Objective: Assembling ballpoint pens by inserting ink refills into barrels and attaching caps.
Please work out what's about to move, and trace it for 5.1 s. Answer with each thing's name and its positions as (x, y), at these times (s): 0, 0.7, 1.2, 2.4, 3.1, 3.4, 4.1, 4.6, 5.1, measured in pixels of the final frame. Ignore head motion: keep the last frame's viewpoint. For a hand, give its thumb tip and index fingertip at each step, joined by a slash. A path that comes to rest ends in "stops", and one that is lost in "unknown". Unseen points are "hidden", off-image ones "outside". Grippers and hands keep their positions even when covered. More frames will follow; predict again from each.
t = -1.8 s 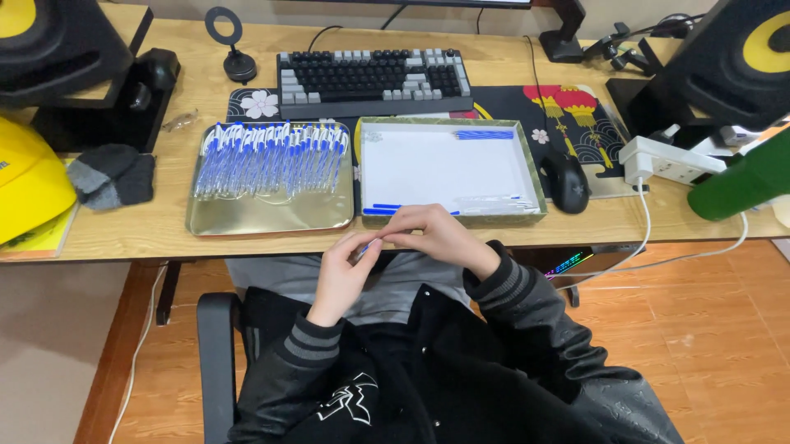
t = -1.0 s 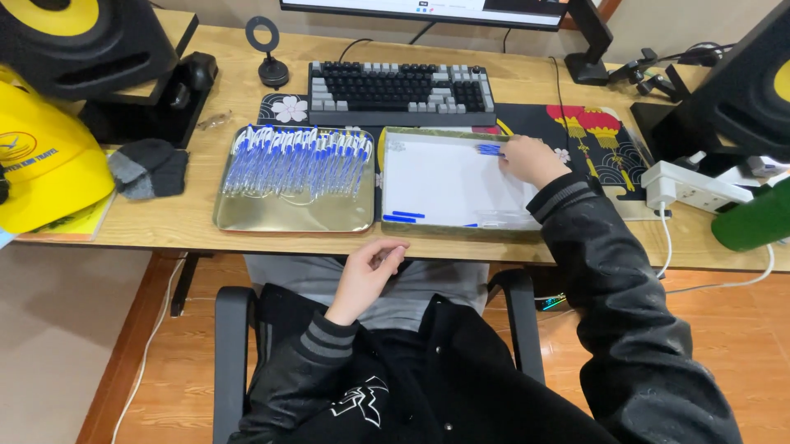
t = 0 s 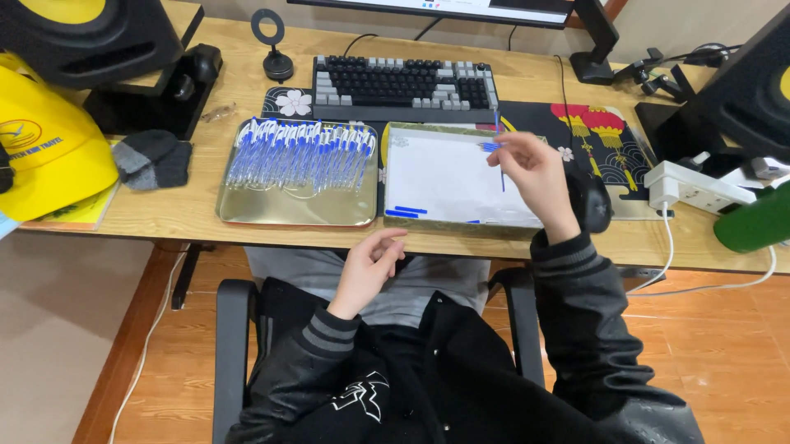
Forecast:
clear pen barrel with white and blue clip: hidden (392, 249) (389, 245) (388, 237) (389, 237) (389, 237) (388, 237) (391, 238) (393, 230)
thin blue ink refill: (500, 150) (455, 189) (419, 212) hidden hidden hidden hidden hidden hidden
left hand: (399, 245)/(406, 232) (405, 251)/(403, 234) (398, 247)/(399, 228) (379, 234)/(387, 219) (380, 235)/(388, 221) (382, 234)/(389, 220) (381, 234)/(388, 222) (383, 235)/(391, 221) (393, 239)/(393, 220)
right hand: (499, 156)/(492, 138) (452, 193)/(447, 182) (411, 221)/(404, 209) (405, 203)/(409, 191) (401, 211)/(393, 201) (397, 215)/(391, 204) (407, 196)/(397, 188) (400, 206)/(399, 200) (404, 208)/(400, 204)

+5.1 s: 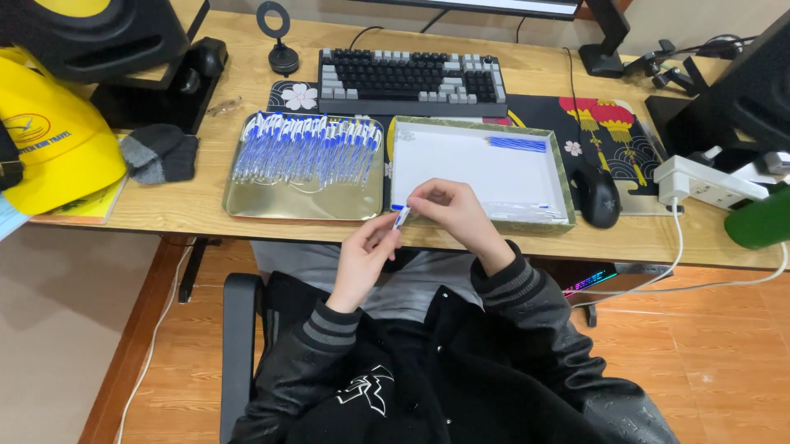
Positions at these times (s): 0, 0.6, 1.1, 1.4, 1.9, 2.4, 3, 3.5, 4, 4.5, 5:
clear pen barrel with white and blue clip: (397, 223) (404, 218) (397, 221) (394, 217) (393, 218) (377, 201) hidden hidden hidden hidden hidden
blue pen plunger cap: hidden hidden hidden (416, 205) (419, 205) (401, 186) hidden hidden hidden hidden hidden
clear pen barrel with white and blue clip: hidden hidden hidden hidden hidden hidden hidden hidden (520, 208) (459, 218) (388, 230)
left hand: (397, 232)/(398, 213) (385, 231)/(397, 213) (381, 228)/(390, 208) (379, 227)/(387, 213) (380, 227)/(384, 206) (363, 215)/(371, 200) (281, 146)/(275, 140) (321, 163)/(324, 158) (355, 219)/(363, 213) (409, 228)/(435, 237) (387, 222)/(403, 227)
right hand: (408, 201)/(405, 198) (439, 218)/(428, 204) (429, 234)/(419, 210) (439, 227)/(430, 201) (433, 232)/(421, 204) (459, 216)/(455, 184) (533, 186)/(524, 178) (532, 179)/(529, 177) (508, 202)/(505, 198) (415, 253)/(402, 254) (399, 156)/(393, 155)

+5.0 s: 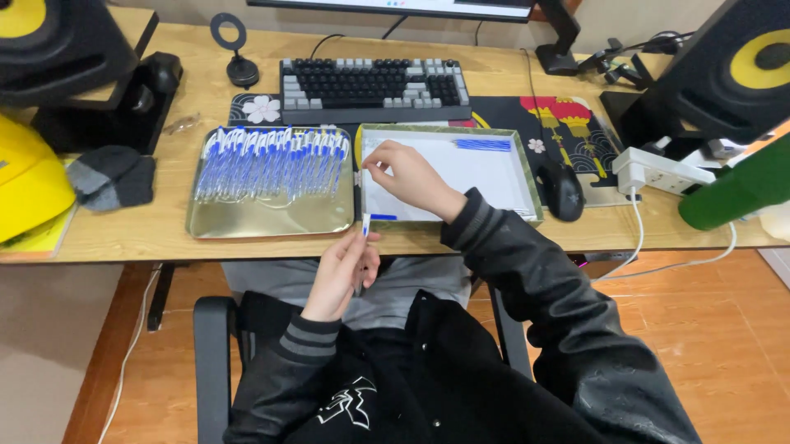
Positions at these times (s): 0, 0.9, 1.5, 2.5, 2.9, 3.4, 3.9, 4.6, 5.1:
clear pen barrel with white and blue clip: (364, 242) (364, 236) (368, 237) (377, 247) (379, 249) (380, 248) (377, 248) stops
thin blue ink refill: hidden hidden hidden hidden hidden hidden hidden (463, 157) (447, 182)
left hand: (362, 234)/(379, 237) (362, 230)/(381, 235) (365, 232)/(386, 235) (386, 250)/(385, 235) stops
right hand: (369, 166)/(364, 165) (375, 140)/(378, 144) (376, 137)/(380, 137) (409, 244)/(397, 236) (399, 246)/(391, 237) (415, 213)/(409, 199) (483, 149)/(483, 148) (459, 163)/(459, 145) (441, 189)/(436, 181)

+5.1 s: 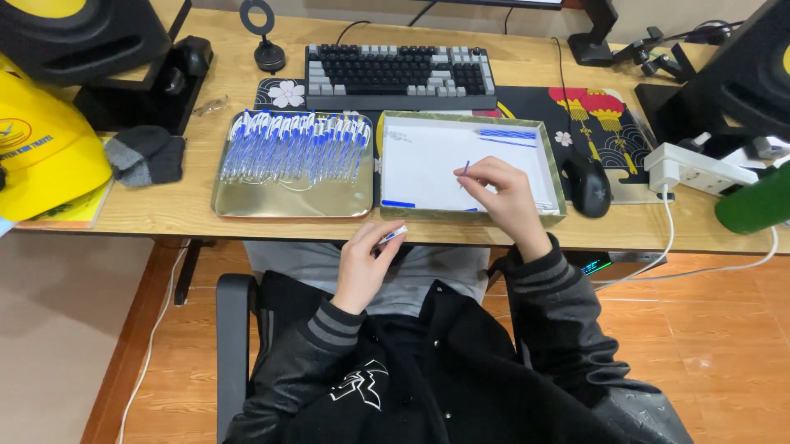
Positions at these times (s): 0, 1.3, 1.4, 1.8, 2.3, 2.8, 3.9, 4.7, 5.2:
clear pen barrel with white and blue clip: (389, 237) (382, 237) (382, 236) (373, 232) (371, 226) (372, 227) (373, 235) stops
blue pen plunger cap: hidden hidden hidden (399, 204) (400, 202) (402, 201) (423, 185) (404, 203) (392, 205)
left hand: (403, 236)/(404, 223) (394, 236)/(399, 217) (394, 236)/(399, 218) (383, 230)/(385, 208) (378, 226)/(379, 204) (379, 226)/(381, 207) (384, 230)/(384, 212) (385, 231)/(384, 219) (384, 231)/(383, 218)
right hand: (459, 179)/(454, 171) (425, 143)/(420, 138) (426, 136)/(420, 132) (422, 146)/(416, 143) (392, 204)/(394, 197) (402, 201)/(399, 198) (419, 190)/(415, 181) (407, 201)/(397, 188) (396, 204)/(394, 195)

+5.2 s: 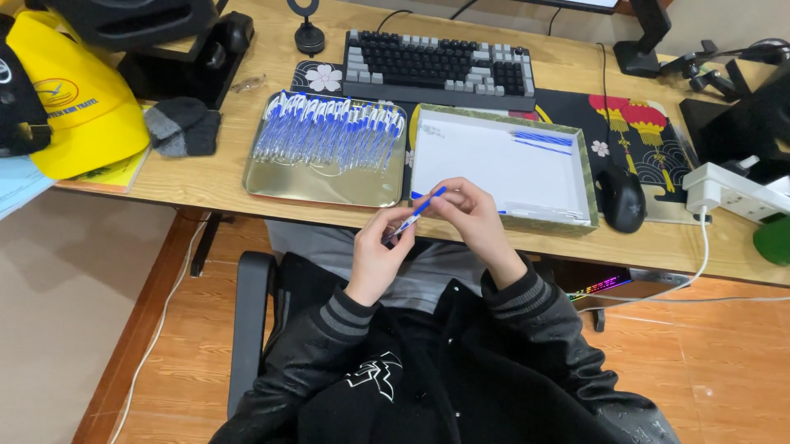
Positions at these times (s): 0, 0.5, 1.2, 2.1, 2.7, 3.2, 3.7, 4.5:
clear pen barrel with white and blue clip: (402, 227) (402, 225) (405, 226) (419, 222) (411, 210) (401, 211) (400, 216) (402, 231)
blue pen plunger cap: (431, 200) (428, 202) (421, 215) (424, 205) (426, 199) hidden hidden (403, 195)
black computer mouse: (621, 200) (621, 200) (621, 200) (621, 200) (618, 174) (619, 178) stops
left hand: (415, 225)/(415, 212) (411, 225)/(412, 211) (414, 226)/(416, 210) (425, 226)/(427, 211) (408, 216)/(415, 203) (396, 215)/(403, 187) (397, 216)/(407, 196) (400, 216)/(392, 186)
right hand: (431, 199)/(429, 190) (425, 205)/(426, 194) (423, 210)/(421, 205) (458, 220)/(447, 212) (605, 177)/(628, 155) (606, 177)/(631, 164) (605, 174)/(621, 159) (608, 176)/(621, 165)

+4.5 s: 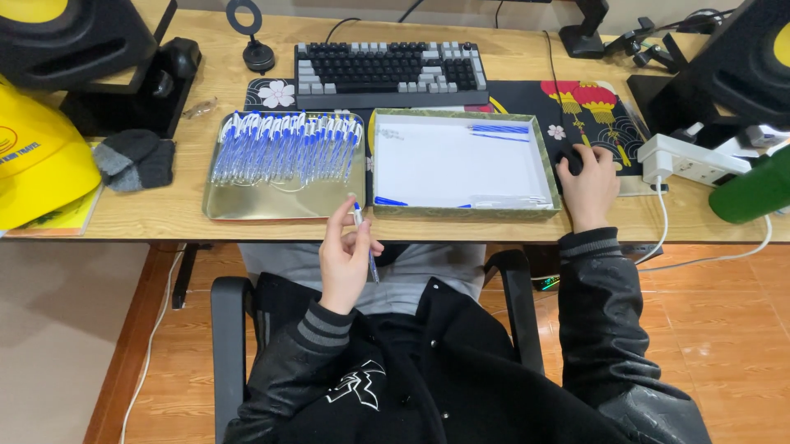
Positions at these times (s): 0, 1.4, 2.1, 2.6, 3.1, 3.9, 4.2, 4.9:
clear pen barrel with white and blue clip: (365, 241) (367, 224) (315, 177) hidden hidden hidden hidden hidden
blue pen plunger cap: (357, 206) (370, 208) (324, 151) hidden hidden hidden hidden hidden
left hand: (362, 226)/(351, 197) (367, 225)/(374, 211) (316, 191)/(312, 185) (270, 136)/(255, 141) (334, 191)/(335, 188) (369, 225)/(371, 221) (370, 226)/(374, 222) (376, 226)/(381, 225)
right hand: (564, 161)/(576, 149) (562, 156)/(572, 146) (563, 163)/(584, 135) (559, 162)/(579, 138) (540, 139)/(549, 117) (510, 137)/(508, 137) (504, 139)/(510, 135) (487, 183)/(490, 179)

